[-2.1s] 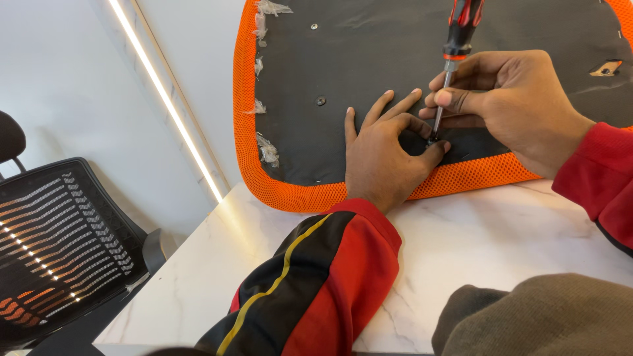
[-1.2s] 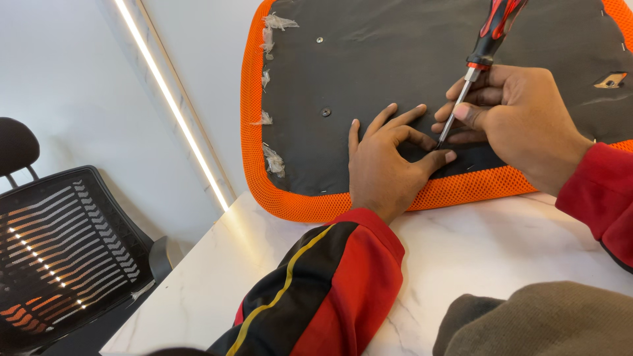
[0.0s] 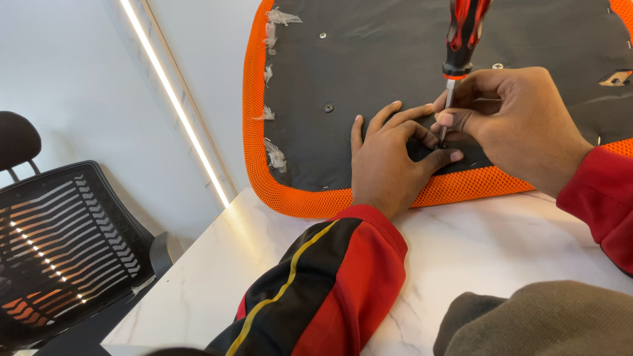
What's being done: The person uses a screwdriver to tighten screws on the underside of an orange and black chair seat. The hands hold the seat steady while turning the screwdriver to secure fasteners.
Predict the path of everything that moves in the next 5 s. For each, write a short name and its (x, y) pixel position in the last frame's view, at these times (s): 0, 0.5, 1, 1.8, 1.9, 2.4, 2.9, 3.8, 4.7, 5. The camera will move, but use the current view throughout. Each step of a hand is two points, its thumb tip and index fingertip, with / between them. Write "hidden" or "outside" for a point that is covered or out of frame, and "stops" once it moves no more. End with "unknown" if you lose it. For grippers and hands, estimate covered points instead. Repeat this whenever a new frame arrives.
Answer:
red and black screwdriver: (455, 74) (463, 68) (471, 66) (485, 65) (483, 65) (448, 68) (437, 82) (494, 63) (501, 66) (482, 59)
left hand: (461, 158)/(432, 153) (452, 155)/(435, 153) (462, 157)/(434, 152) (460, 161)/(435, 158) (459, 160)/(439, 150) (457, 158)/(434, 155) (450, 157)/(432, 152) (458, 160)/(437, 159) (448, 159)/(445, 150) (453, 156)/(438, 158)
right hand: (449, 117)/(441, 107) (457, 110)/(443, 103) (445, 116)/(444, 100) (450, 117)/(452, 103) (451, 117)/(449, 100) (440, 119)/(441, 109) (447, 126)/(444, 123) (457, 116)/(457, 114) (451, 113)/(454, 102) (450, 113)/(466, 97)

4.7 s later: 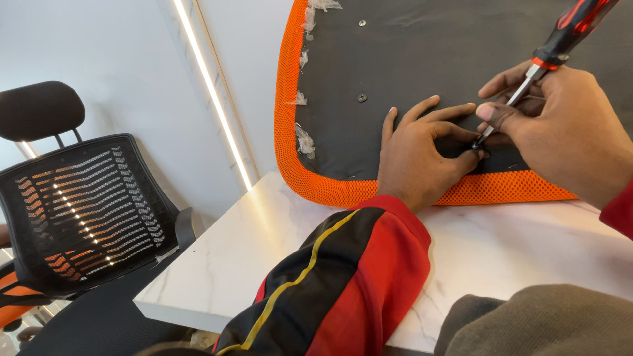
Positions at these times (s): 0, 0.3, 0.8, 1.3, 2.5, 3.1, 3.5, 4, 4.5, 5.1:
red and black screwdriver: (547, 61) (526, 53) (538, 53) (552, 53) (548, 50) (548, 51) (552, 49) (536, 59) (519, 68) (540, 65)
left hand: (479, 157)/(476, 148) (485, 155)/(467, 156) (484, 157)/(475, 143) (491, 157)/(469, 157) (487, 157)/(478, 141) (491, 161)/(480, 136) (493, 155)/(472, 154) (489, 139)/(470, 152) (473, 130)/(463, 151) (486, 141)/(472, 147)
right hand: (487, 110)/(490, 98) (486, 109)/(504, 94) (504, 100)/(496, 92) (514, 98)/(503, 92) (509, 95)/(500, 89) (509, 98)/(500, 92) (512, 95)/(503, 91) (508, 104)/(500, 98) (505, 111)/(499, 108) (509, 106)/(504, 105)

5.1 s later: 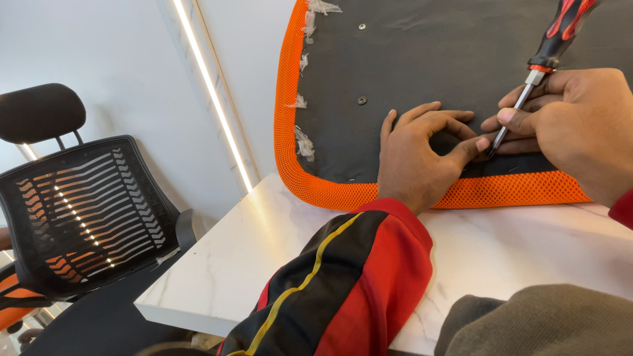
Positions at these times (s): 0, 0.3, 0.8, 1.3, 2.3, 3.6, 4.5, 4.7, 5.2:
red and black screwdriver: (541, 66) (543, 64) (535, 66) (540, 64) (538, 67) (533, 68) (526, 75) (534, 67) (527, 72)
left hand: (488, 143)/(473, 148) (489, 140)/(472, 148) (496, 148)/(472, 140) (494, 149)/(470, 141) (490, 157)/(465, 147) (496, 161)/(467, 136) stops
right hand: (510, 107)/(505, 106) (513, 106)/(511, 103) (508, 108)/(501, 107) (508, 107)/(504, 102) (512, 111)/(507, 107) (508, 111)/(501, 106) (500, 119)/(496, 113) (508, 110)/(501, 104) (504, 112)/(498, 108)

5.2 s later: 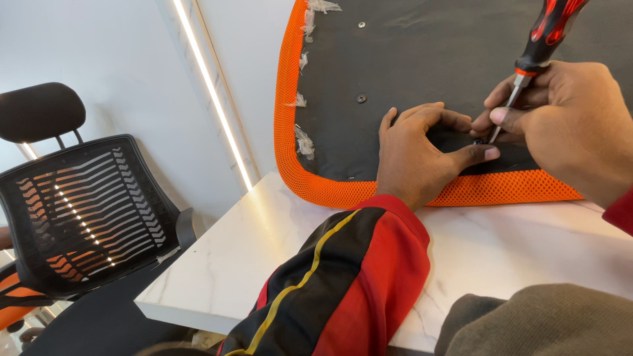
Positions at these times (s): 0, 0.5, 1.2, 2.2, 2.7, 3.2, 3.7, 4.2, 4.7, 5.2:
red and black screwdriver: (527, 70) (531, 67) (530, 68) (525, 70) (541, 63) stops
right hand: (505, 110)/(498, 106) (509, 113)/(502, 108) (510, 110)/(504, 106) (507, 108)/(498, 104) (513, 104)/(507, 99) stops

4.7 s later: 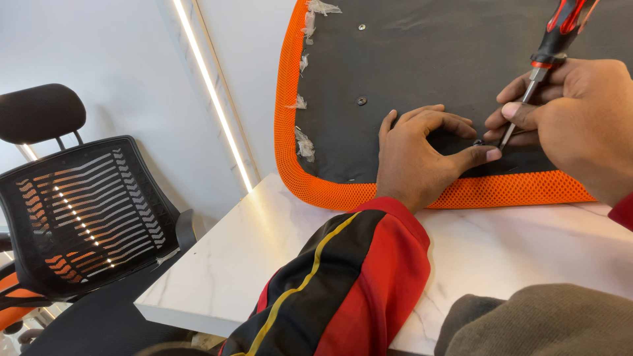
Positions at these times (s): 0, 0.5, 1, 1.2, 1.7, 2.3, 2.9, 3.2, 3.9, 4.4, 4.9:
red and black screwdriver: (543, 62) (544, 64) (542, 59) (541, 61) (537, 67) (536, 71) (532, 70) (535, 65) (545, 67) (530, 75) (522, 79)
right hand: (515, 103)/(508, 99) (513, 103)/(508, 98) (508, 102)/(506, 95) (509, 102)/(504, 97) (508, 108)/(502, 102) (505, 111)/(499, 106) (503, 111)/(499, 104) (510, 109)/(504, 104) (513, 106)/(508, 104) (504, 108)/(498, 103) (497, 115)/(493, 108)

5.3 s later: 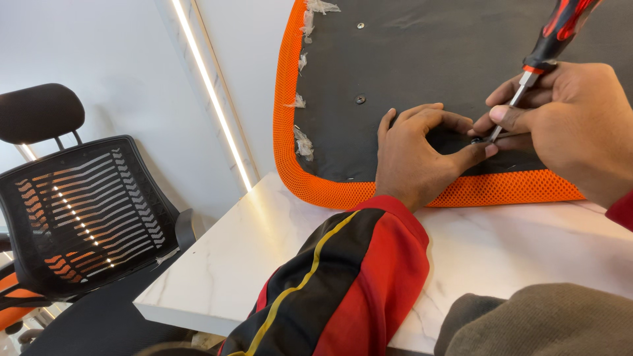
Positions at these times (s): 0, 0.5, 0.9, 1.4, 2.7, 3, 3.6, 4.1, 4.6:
red and black screwdriver: (535, 67) (537, 70) (547, 66) (527, 75) (511, 85) (549, 66) (540, 68) (510, 88) (519, 85)
left hand: (491, 152)/(470, 137) (479, 121)/(469, 132) (470, 115)/(467, 131) stops
right hand: (501, 106)/(497, 103) (507, 111)/(499, 108) (509, 106)/(502, 99) (492, 113)/(485, 109) (478, 123)/(472, 128) (508, 105)/(503, 100) (499, 106)/(495, 101) (482, 126)/(470, 123) (489, 123)/(477, 123)

